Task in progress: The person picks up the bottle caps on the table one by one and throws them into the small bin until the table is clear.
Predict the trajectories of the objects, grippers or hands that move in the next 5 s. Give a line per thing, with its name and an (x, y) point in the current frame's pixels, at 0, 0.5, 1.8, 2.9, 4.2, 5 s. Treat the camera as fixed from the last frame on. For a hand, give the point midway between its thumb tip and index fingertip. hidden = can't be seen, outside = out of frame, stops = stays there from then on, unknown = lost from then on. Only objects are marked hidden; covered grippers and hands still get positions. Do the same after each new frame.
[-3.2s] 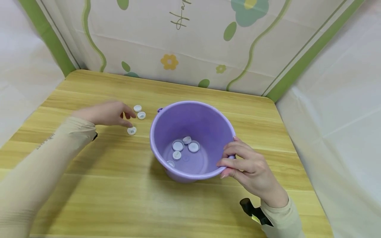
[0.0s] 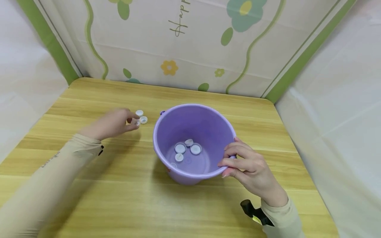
white bottle cap: (136, 122) (135, 102) (178, 116) (204, 146) (204, 168) (204, 168)
left hand: (137, 125) (136, 104) (179, 121) (200, 152) (181, 120) (144, 110)

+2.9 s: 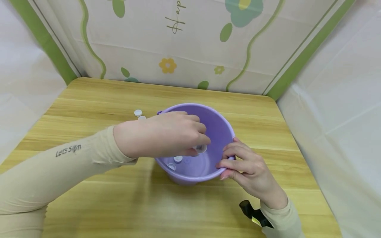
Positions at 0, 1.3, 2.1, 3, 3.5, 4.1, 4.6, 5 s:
white bottle cap: (201, 147) (201, 170) stops
left hand: (197, 154) (176, 121) (141, 110) (143, 121) stops

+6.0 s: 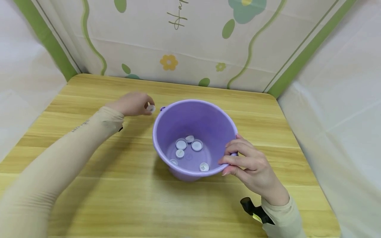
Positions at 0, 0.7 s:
white bottle cap: (151, 108) (158, 88)
left hand: (150, 111) (158, 92)

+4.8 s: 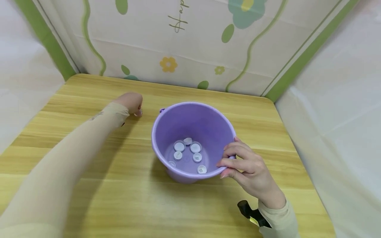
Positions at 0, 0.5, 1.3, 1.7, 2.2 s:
white bottle cap: (140, 112) hidden hidden (144, 106) (150, 79)
left hand: (137, 114) (137, 113) (136, 114) (137, 105) (152, 83)

